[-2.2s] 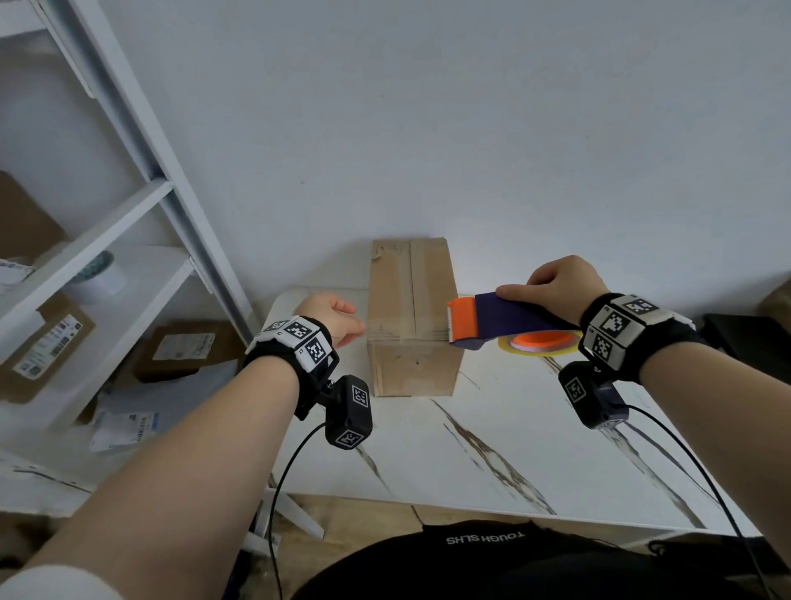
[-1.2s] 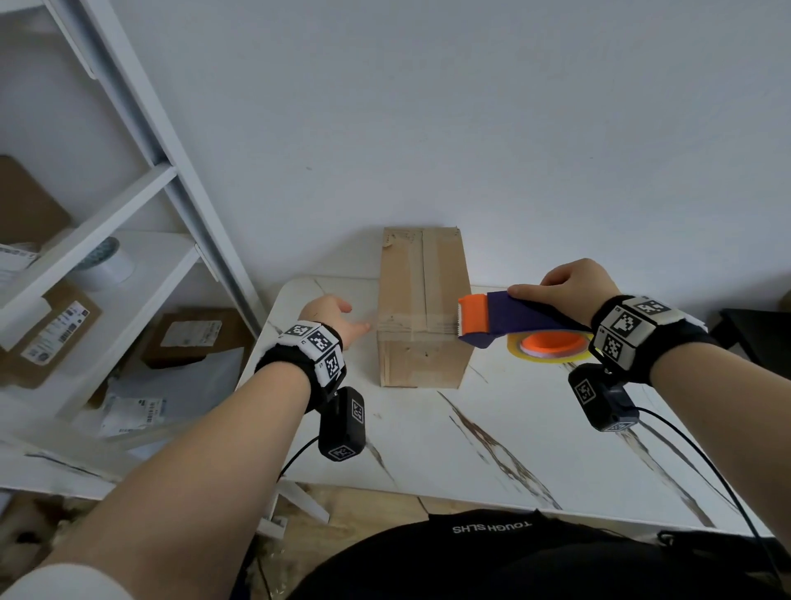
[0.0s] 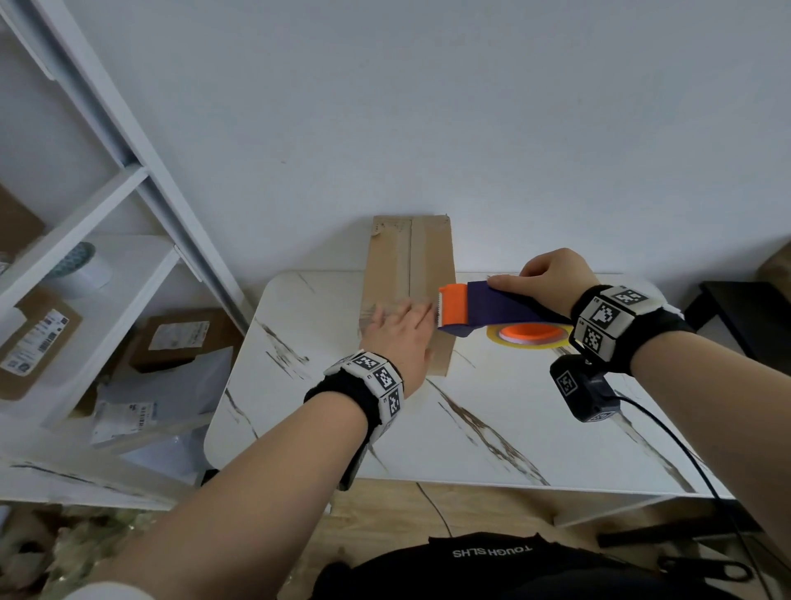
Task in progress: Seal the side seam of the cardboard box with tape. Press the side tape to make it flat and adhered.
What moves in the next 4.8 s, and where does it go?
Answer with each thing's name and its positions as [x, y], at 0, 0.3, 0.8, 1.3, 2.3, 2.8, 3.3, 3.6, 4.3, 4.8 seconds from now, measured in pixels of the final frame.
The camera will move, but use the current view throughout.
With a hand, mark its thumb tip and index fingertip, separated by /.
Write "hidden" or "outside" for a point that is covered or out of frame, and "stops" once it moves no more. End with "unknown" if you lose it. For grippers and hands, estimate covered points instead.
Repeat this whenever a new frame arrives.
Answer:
purple and orange tape dispenser: [504, 313] [508, 314] [548, 329] [534, 337] [563, 338] [505, 334] [582, 286] [509, 337] [493, 369] [481, 379]
left hand: [429, 344]/[434, 298] [426, 349]/[433, 301] [425, 345]/[436, 301] [456, 353]/[453, 299] [449, 344]/[466, 295] [449, 338]/[466, 309] [435, 343]/[453, 310] [428, 339]/[463, 299] [445, 318]/[451, 285] [447, 318]/[450, 285]
right hand: [490, 278]/[524, 298] [495, 281]/[532, 302] [541, 296]/[571, 322] [524, 305]/[563, 330] [554, 305]/[585, 331] [496, 300]/[531, 308] [502, 285]/[500, 287] [508, 315]/[527, 329] [483, 365]/[510, 384] [459, 338]/[457, 339]

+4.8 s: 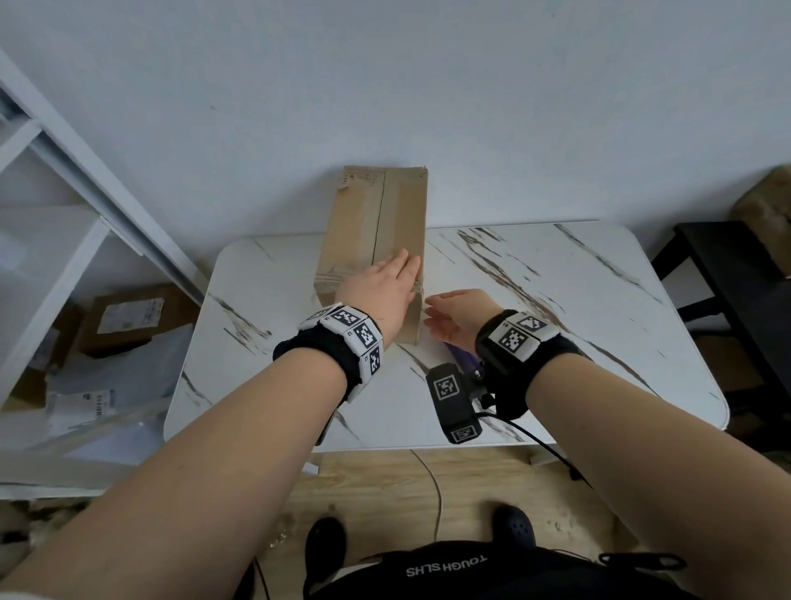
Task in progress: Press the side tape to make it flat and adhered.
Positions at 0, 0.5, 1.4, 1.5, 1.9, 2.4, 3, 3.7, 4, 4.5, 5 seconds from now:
left hand: [411, 281]/[415, 244] [406, 290]/[414, 245] [397, 301]/[412, 249] [396, 300]/[412, 249] [391, 271]/[384, 230] [303, 303]/[313, 282] [335, 311]/[327, 290] [329, 301]/[312, 281] [351, 290]/[353, 263] [326, 296]/[352, 267] [319, 299]/[339, 269]
right hand: [427, 302]/[425, 303] [451, 301]/[452, 302] [431, 296]/[435, 293] [425, 304]/[425, 301] [443, 304]/[440, 308] [428, 298]/[409, 286] [414, 298]/[403, 284] [417, 298]/[412, 278] [363, 305]/[363, 295] [399, 304]/[396, 299] [400, 299]/[398, 279]

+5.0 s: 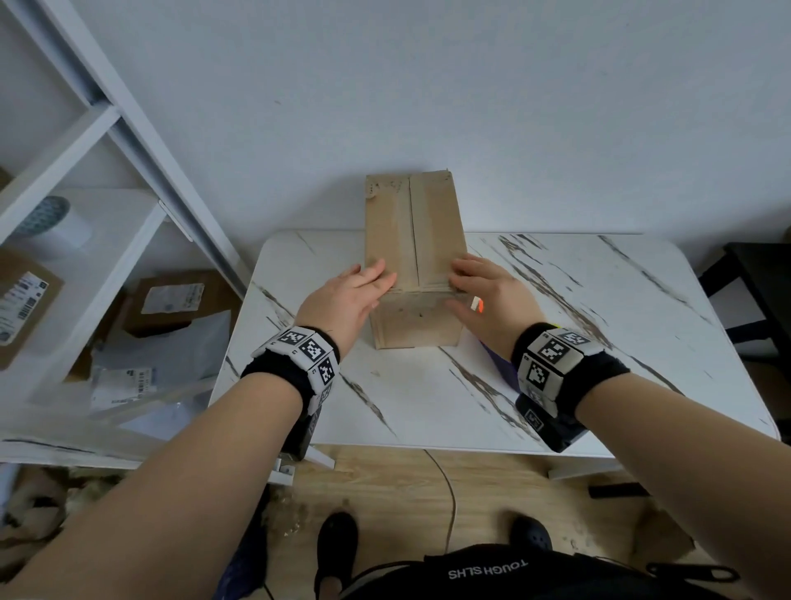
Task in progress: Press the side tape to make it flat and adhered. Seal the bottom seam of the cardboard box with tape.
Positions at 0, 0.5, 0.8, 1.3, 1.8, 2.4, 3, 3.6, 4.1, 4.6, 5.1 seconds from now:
brown cardboard box: [415, 259] [408, 260] [408, 260] [379, 260] [389, 286] [399, 284] [388, 282] [410, 277] [438, 250] [448, 243] [438, 266]
purple and orange tape dispenser: [501, 362] [501, 362] [501, 362] [501, 362] [501, 362] [501, 362] [501, 362] [501, 362] [536, 326] [588, 310] [632, 283]
left hand: [371, 294]/[393, 266] [378, 296]/[398, 266] [373, 300]/[397, 270] [381, 310]/[399, 282] [370, 303]/[343, 250] [370, 323]/[338, 260] [376, 338]/[351, 269] [380, 316]/[385, 281] [451, 295]/[431, 275] [455, 267]/[444, 263] [436, 185]/[440, 196]
right hand: [451, 299]/[449, 280] [439, 292]/[425, 281] [484, 291]/[445, 264] [377, 333]/[406, 271] [453, 301]/[422, 261] [375, 328]/[363, 281] [437, 285]/[433, 232] [427, 309]/[399, 262] [511, 350]/[533, 329] [567, 292]/[575, 280] [538, 246]/[509, 222]

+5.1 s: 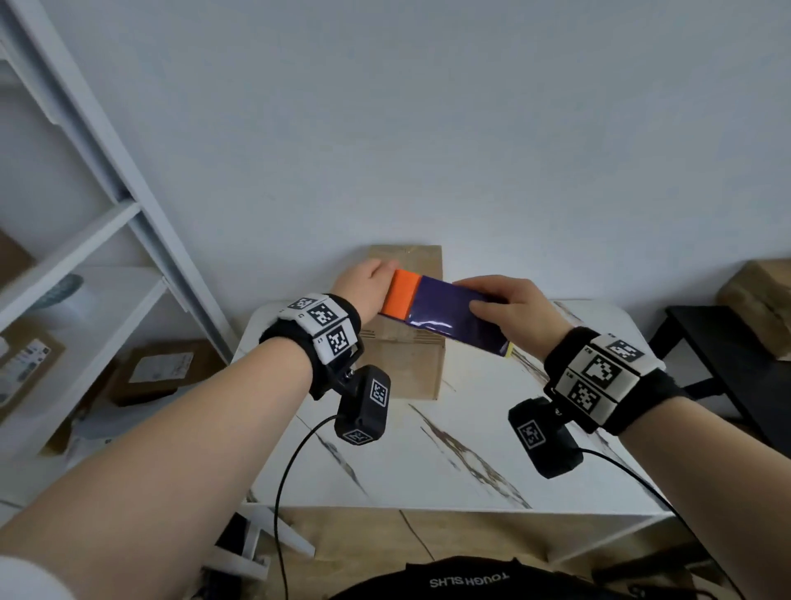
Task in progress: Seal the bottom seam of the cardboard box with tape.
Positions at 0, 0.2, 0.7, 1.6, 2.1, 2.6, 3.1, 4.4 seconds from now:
purple and orange tape dispenser: [447, 312] [436, 308] [447, 316] [445, 335] [426, 325] [425, 325] [427, 327] [480, 327]
left hand: [392, 260]/[398, 268] [374, 272]/[387, 275] [383, 302]/[389, 288] [337, 314]/[330, 304] [344, 320]/[328, 309] [346, 328]/[341, 321] [336, 329]/[335, 323] [382, 372]/[376, 310]
right hand: [476, 306]/[452, 288] [469, 299]/[444, 285] [444, 273]/[452, 294] [435, 298]/[457, 318] [418, 290]/[440, 306] [420, 294]/[444, 310] [420, 296]/[446, 310] [465, 295]/[504, 316]

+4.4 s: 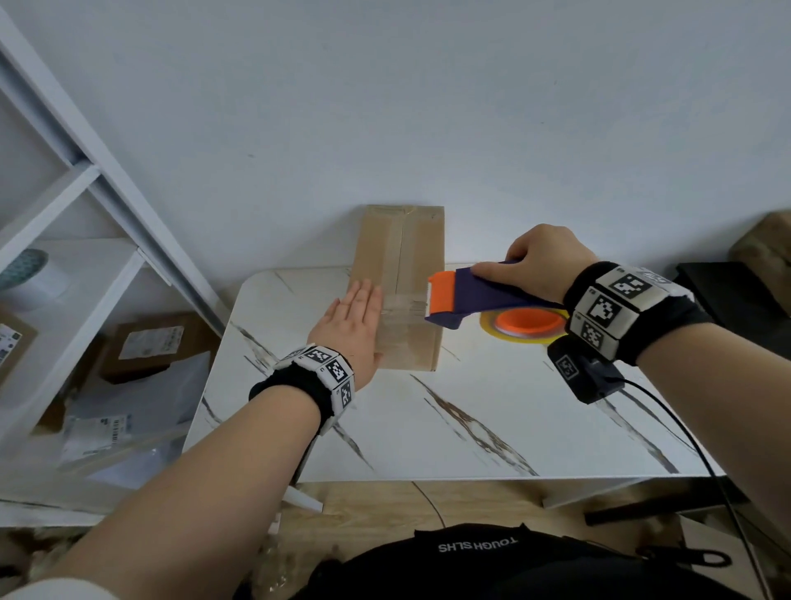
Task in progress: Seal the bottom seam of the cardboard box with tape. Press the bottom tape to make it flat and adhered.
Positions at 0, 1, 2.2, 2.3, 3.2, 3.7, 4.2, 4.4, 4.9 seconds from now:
brown cardboard box: [400, 285] [400, 285] [410, 278] [415, 277] [402, 275] [401, 277] [405, 290] stops
purple and orange tape dispenser: [492, 301] [506, 329] [527, 346] [526, 353] [494, 340] [483, 374] stops
left hand: [383, 346]/[374, 281] [429, 340]/[426, 287] [421, 338]/[431, 290] [430, 337]/[438, 291] [426, 332]/[429, 288] [413, 297]/[417, 271] [347, 303]/[343, 294] [350, 309]/[360, 321] [353, 333]/[365, 314]
right hand: [473, 264]/[515, 285] [492, 292]/[530, 315] [513, 310]/[549, 339] [507, 316]/[550, 341] [505, 352]/[506, 337] [458, 312]/[453, 318] [451, 316]/[448, 316] [456, 317]/[451, 317] [464, 326]/[450, 319]

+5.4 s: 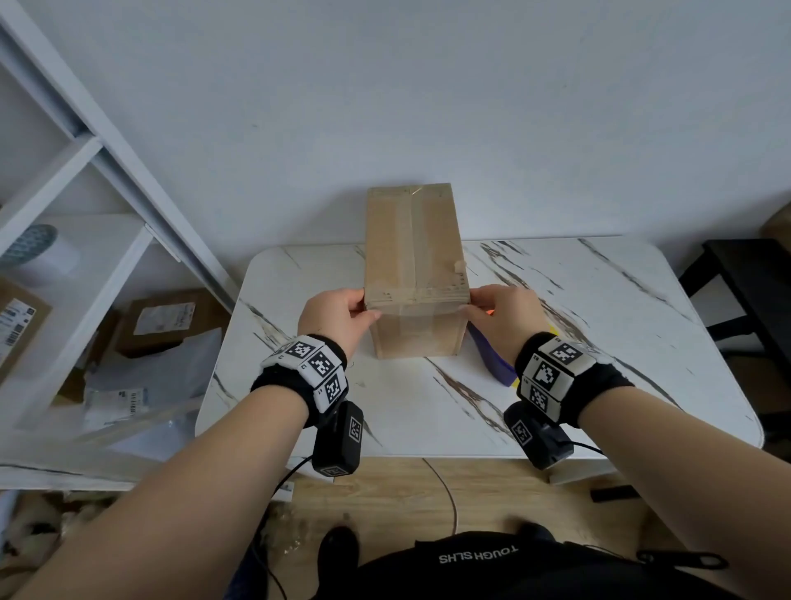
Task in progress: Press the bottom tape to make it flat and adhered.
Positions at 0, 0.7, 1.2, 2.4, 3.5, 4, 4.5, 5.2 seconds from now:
brown cardboard box: [415, 268] [415, 268] [415, 268] [415, 268] [414, 263] [387, 270] [388, 255] [394, 236]
purple and orange tape dispenser: [496, 356] [496, 356] [496, 356] [496, 356] [496, 356] [496, 356] [496, 356] [511, 291]
left hand: [378, 308]/[383, 294] [378, 305]/[381, 293] [380, 306]/[368, 287] [379, 297]/[391, 265] [384, 293]/[402, 270] [406, 315]/[415, 283] [358, 298]/[368, 254] [412, 280]/[414, 237]
right hand: [465, 303]/[455, 298] [456, 299]/[455, 296] [456, 302]/[466, 282] [461, 306]/[441, 285] [471, 296]/[438, 273] [450, 293]/[451, 257] [448, 278]/[433, 255] [489, 322]/[506, 297]

